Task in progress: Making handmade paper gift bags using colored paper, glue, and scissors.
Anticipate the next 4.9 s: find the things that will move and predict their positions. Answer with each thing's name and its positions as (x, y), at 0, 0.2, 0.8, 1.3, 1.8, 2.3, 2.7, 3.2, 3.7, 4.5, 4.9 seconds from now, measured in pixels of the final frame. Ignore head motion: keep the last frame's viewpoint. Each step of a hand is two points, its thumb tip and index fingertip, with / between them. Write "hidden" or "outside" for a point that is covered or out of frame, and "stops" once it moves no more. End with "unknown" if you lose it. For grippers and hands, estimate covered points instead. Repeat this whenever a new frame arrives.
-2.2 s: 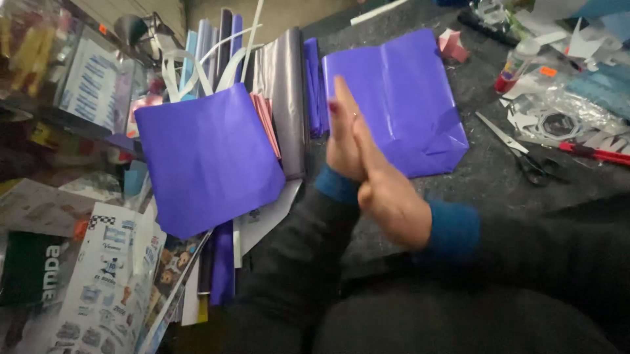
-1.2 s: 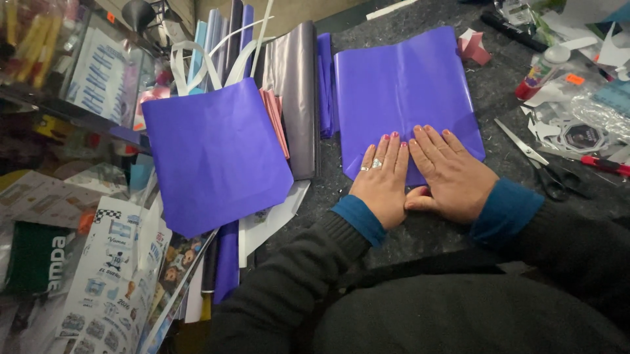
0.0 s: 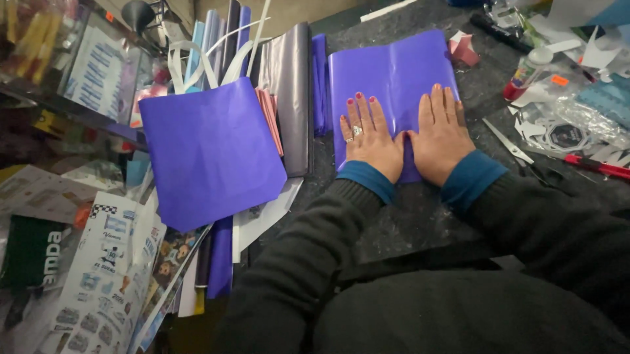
purple paper bag without handles: (396, 106) (396, 106) (396, 106) (396, 106) (390, 111) (393, 102) (388, 52) (399, 148) (406, 134) stops
left hand: (405, 134)/(368, 100) (402, 135)/(366, 104) (423, 205)/(403, 155) (373, 163)/(365, 127) (330, 141)/(315, 129) (321, 140)/(322, 130) (307, 118)/(306, 104) (323, 141)/(322, 124) (346, 128)/(339, 134) (391, 99)/(364, 69) (376, 86)/(342, 64)
right hand: (409, 135)/(427, 97) (410, 138)/(426, 101) (421, 191)/(415, 157) (456, 144)/(442, 124) (465, 126)/(471, 110) (478, 111)/(465, 109) (482, 88)/(479, 86) (473, 126)/(463, 108) (456, 116)/(475, 118) (395, 97)/(403, 65) (404, 84)/(431, 49)

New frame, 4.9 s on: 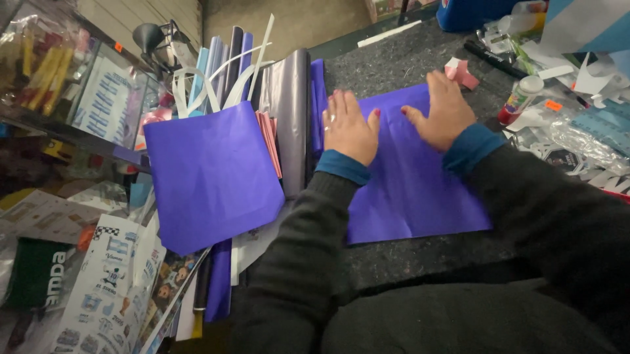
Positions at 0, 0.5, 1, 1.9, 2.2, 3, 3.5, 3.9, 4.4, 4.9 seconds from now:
left hand: (378, 112)/(345, 91) (418, 121)/(403, 82) (388, 128)/(374, 96) (401, 194)/(383, 188) (403, 235)/(402, 186) (399, 219)/(391, 169) (375, 226)/(360, 178) (362, 222)/(352, 223) (443, 273)/(428, 210) (445, 278)/(436, 215)
right hand: (405, 111)/(429, 78) (413, 102)/(395, 79) (398, 138)/(395, 91) (459, 138)/(470, 150) (475, 183)/(494, 168) (432, 211)/(428, 167) (458, 221)/(468, 170) (512, 191)/(511, 175) (573, 157)/(581, 157) (617, 150)/(628, 166)

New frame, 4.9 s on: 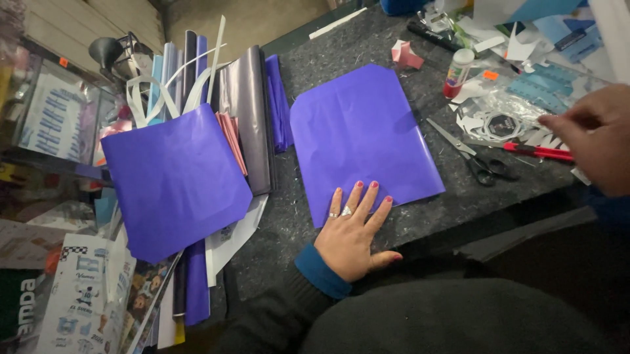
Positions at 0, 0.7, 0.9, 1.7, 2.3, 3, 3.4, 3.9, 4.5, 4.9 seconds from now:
clear ruler with orange sticker: (490, 75) (494, 76) (497, 76) (436, 143) (386, 208) (374, 212) stops
left hand: (399, 257)/(386, 197) (402, 258)/(389, 198) (401, 259)/(389, 200) (369, 224)/(358, 228) (367, 247)/(362, 230) (372, 263)/(364, 235) stops
right hand: (542, 117)/(553, 131) (524, 103)/(548, 95) (525, 109)/(548, 93) (491, 159)/(483, 124) (431, 214)/(419, 192) (420, 218)/(408, 198) (414, 220)/(404, 199) stops

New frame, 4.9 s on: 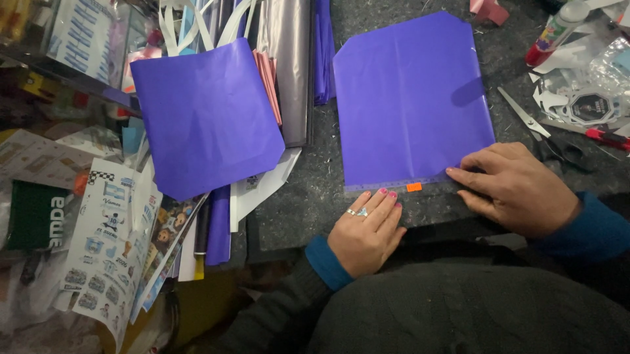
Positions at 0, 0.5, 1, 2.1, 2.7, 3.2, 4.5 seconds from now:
black-handled scissors: (544, 136) (544, 136) (544, 136) (544, 136) (537, 128) (538, 113) (427, 178)
left hand: (401, 232)/(397, 206) (412, 249)/(398, 197) (409, 248)/(407, 196) (411, 249)/(408, 194) (407, 250)/(404, 196) stops
right hand: (460, 199)/(451, 176) (468, 195)/(456, 165) outside (610, 132)/(617, 125) (538, 133)/(550, 131) (538, 133)/(552, 112) (436, 188)/(399, 174)

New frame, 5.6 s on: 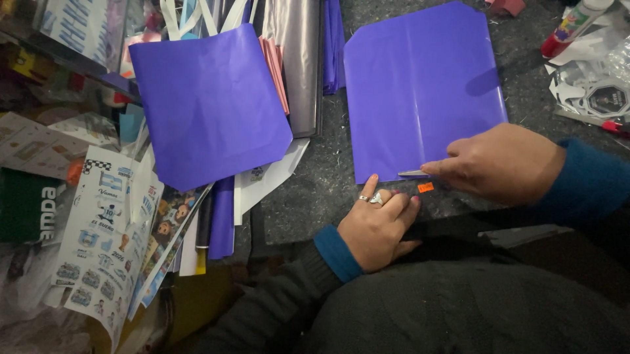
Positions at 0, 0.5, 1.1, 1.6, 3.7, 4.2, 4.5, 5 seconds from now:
clear ruler with orange sticker: (425, 186) (426, 186) (426, 185) (428, 186) (539, 162) (539, 161) (543, 164) (547, 166)
black-handled scissors: (440, 173) (441, 174) (440, 175) (540, 112) (619, 135) (605, 145) (595, 153) (571, 169)
left hand: (414, 248)/(417, 201) (415, 248)/(419, 201) (414, 247)/(417, 200) (420, 246)/(414, 207) (480, 241)/(486, 189) (475, 243)/(489, 194) (474, 245)/(493, 197) (471, 244)/(495, 199)
right hand: (447, 185)/(413, 168) (455, 187)/(414, 168) (454, 191)/(412, 172) (531, 129)/(534, 134) outside unknown

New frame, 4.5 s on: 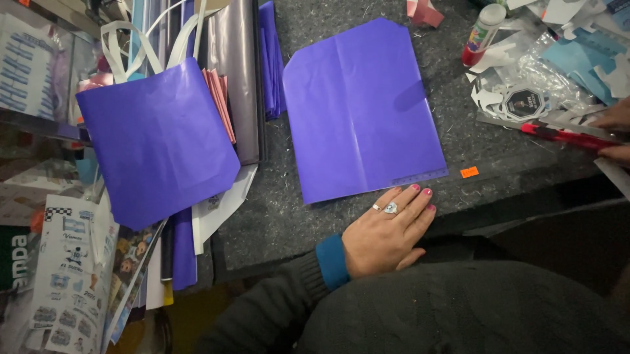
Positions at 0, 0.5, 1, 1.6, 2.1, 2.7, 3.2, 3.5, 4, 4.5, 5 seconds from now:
clear ruler with orange sticker: (469, 172) (472, 174) (471, 175) (466, 174) (428, 180) (430, 182) hidden hidden hidden hidden (466, 184)
black-handled scissors: (523, 150) (499, 171) (497, 169) (458, 163) (434, 170) (435, 172) (433, 170) (437, 172) (437, 176) (433, 178) (459, 157)
left hand: (422, 256)/(431, 208) (419, 255)/(433, 210) (418, 255)/(432, 209) (415, 240)/(433, 205) (415, 238)/(432, 204) (415, 239)/(434, 207) (417, 242)/(434, 217) (416, 243)/(433, 217) (416, 242)/(434, 219) (415, 242)/(435, 218) (409, 243)/(428, 219)

